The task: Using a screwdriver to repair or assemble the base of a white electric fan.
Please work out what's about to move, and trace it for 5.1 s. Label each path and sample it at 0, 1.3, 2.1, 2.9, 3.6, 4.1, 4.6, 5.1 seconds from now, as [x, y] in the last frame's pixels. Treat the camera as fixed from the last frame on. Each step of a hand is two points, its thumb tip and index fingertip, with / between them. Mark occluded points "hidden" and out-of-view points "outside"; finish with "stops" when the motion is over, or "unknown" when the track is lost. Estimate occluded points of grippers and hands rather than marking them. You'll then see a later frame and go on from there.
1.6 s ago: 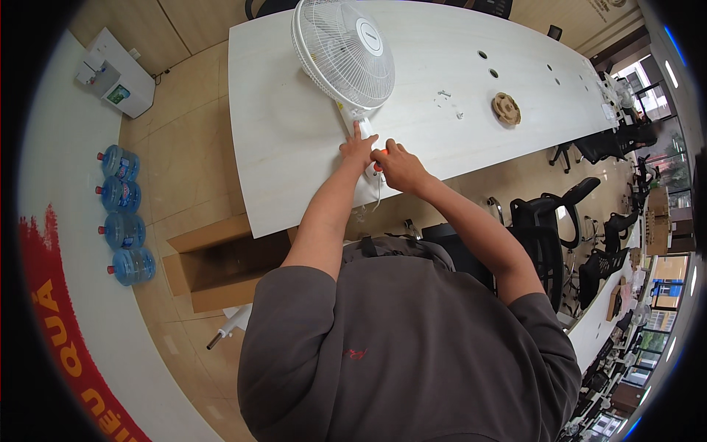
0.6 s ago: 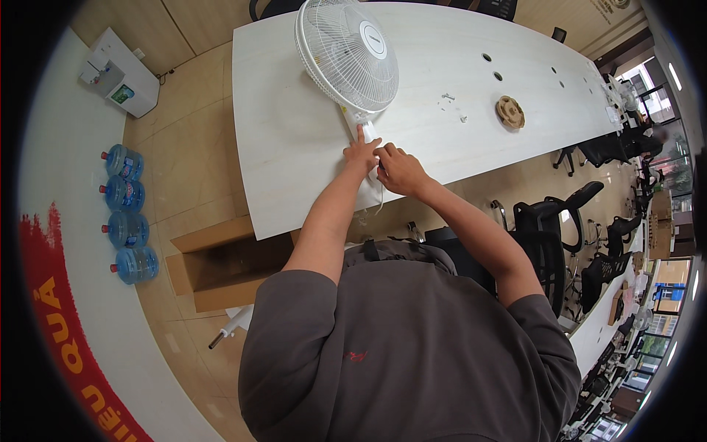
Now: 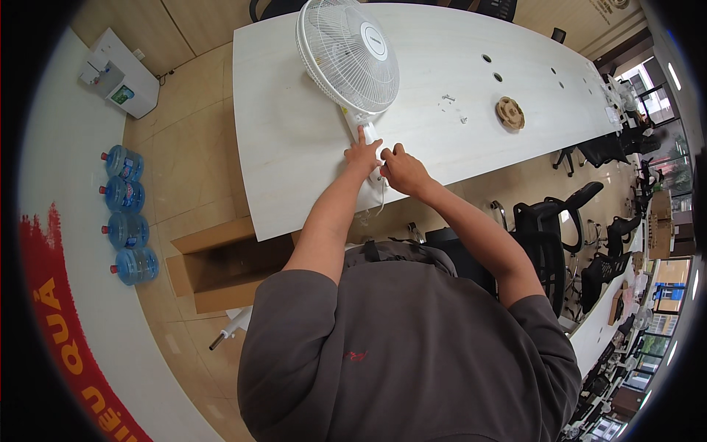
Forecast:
right hand: [386, 173]/[385, 156] [375, 174]/[369, 157] [392, 171]/[387, 165] [389, 171]/[391, 158] [391, 173]/[389, 160] [387, 171]/[390, 161] [389, 172]/[394, 162] [386, 172]/[387, 160]

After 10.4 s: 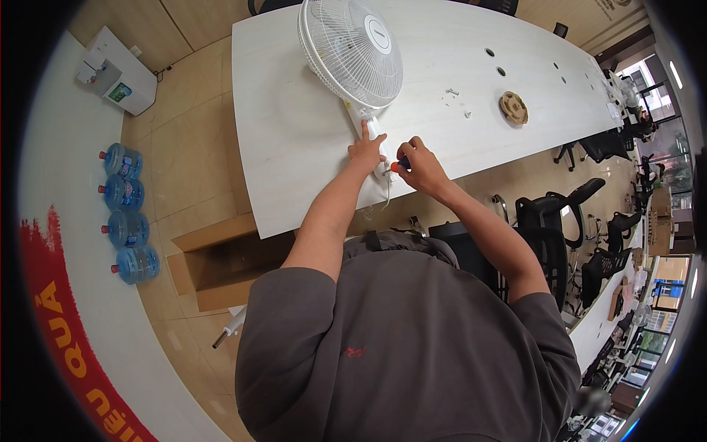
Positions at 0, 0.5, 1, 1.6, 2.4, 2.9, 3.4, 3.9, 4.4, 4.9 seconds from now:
white electric fan: [357, 73] [353, 74] [345, 77] [340, 75] [340, 78] [343, 77] [349, 79] [355, 78] [356, 70] [353, 71]
orange and blue screwdriver: [395, 167] [431, 138] [459, 122] [463, 126] [437, 148] [431, 139] stops
left hand: [382, 162]/[384, 135] [381, 164]/[383, 139] [369, 173]/[374, 147] [363, 174]/[368, 148] [365, 174]/[367, 146] [368, 173]/[369, 145] [386, 156]/[361, 139] [394, 152]/[353, 136] [382, 165]/[352, 148] [385, 169]/[352, 152]
right hand: [398, 167]/[402, 157] [440, 142]/[447, 134] [465, 127]/[469, 130] [466, 130]/[471, 133] [439, 157]/[442, 159] [429, 150]/[437, 147] [431, 159]/[438, 152] [370, 124]/[394, 95] [371, 96]/[391, 50] [380, 86]/[394, 43]

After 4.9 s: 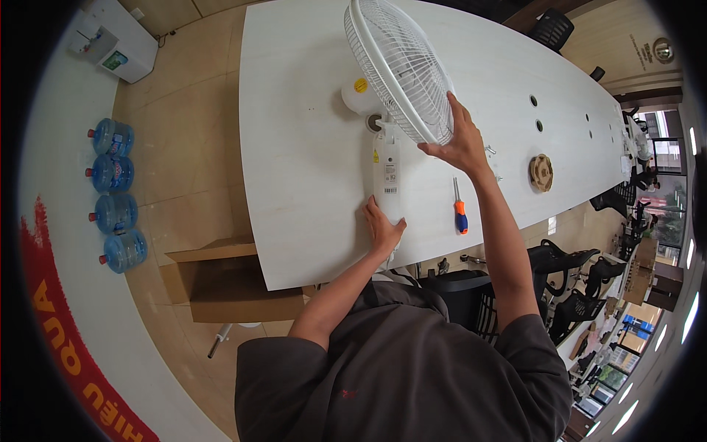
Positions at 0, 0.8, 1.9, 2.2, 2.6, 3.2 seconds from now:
white electric fan: [392, 108] [393, 108] [392, 99] [387, 94] [382, 81] [385, 88]
left hand: [402, 221]/[371, 196] [398, 227]/[372, 198] [387, 220]/[390, 204] [393, 205]/[396, 204] [377, 185]/[405, 195] [373, 164]/[406, 171]
right hand: [424, 148]/[452, 94] [427, 149]/[454, 93] [418, 137]/[445, 77] [408, 116]/[447, 69] [391, 89]/[433, 53] [414, 203]/[425, 156]

